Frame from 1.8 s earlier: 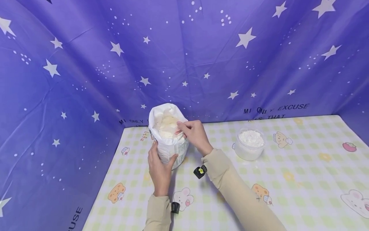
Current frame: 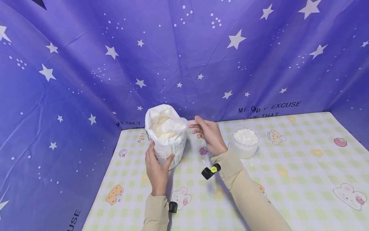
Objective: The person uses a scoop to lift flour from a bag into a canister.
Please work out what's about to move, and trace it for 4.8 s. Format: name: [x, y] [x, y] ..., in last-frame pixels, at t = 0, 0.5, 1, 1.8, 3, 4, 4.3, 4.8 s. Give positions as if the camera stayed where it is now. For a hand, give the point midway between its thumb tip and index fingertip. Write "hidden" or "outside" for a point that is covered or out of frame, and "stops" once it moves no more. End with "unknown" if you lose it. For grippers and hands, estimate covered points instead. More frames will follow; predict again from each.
clear plastic scoop: [180, 124] [184, 124] [189, 124] [201, 125] [222, 124] [240, 123] [246, 124] [255, 125]
right hand: [198, 119] [201, 119] [207, 120] [220, 121] [244, 121] [265, 122] [272, 122] [281, 123]

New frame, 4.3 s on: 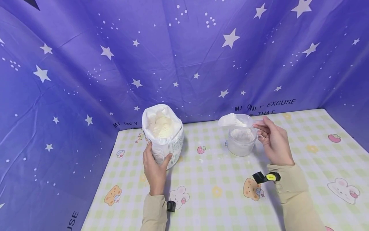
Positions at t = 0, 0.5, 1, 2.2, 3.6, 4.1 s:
clear plastic scoop: [242, 122] [250, 123] [256, 125] [255, 131] [253, 128] [260, 121]
right hand: [267, 120] [276, 121] [282, 121] [276, 123] [272, 116] [278, 112]

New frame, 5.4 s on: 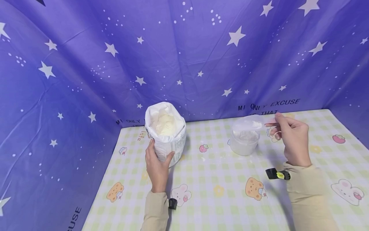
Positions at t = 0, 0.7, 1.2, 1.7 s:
clear plastic scoop: [255, 124] [230, 134] [219, 146] hidden
left hand: [168, 147] [166, 148] [173, 158] unknown
right hand: [278, 116] [248, 135] [234, 146] unknown

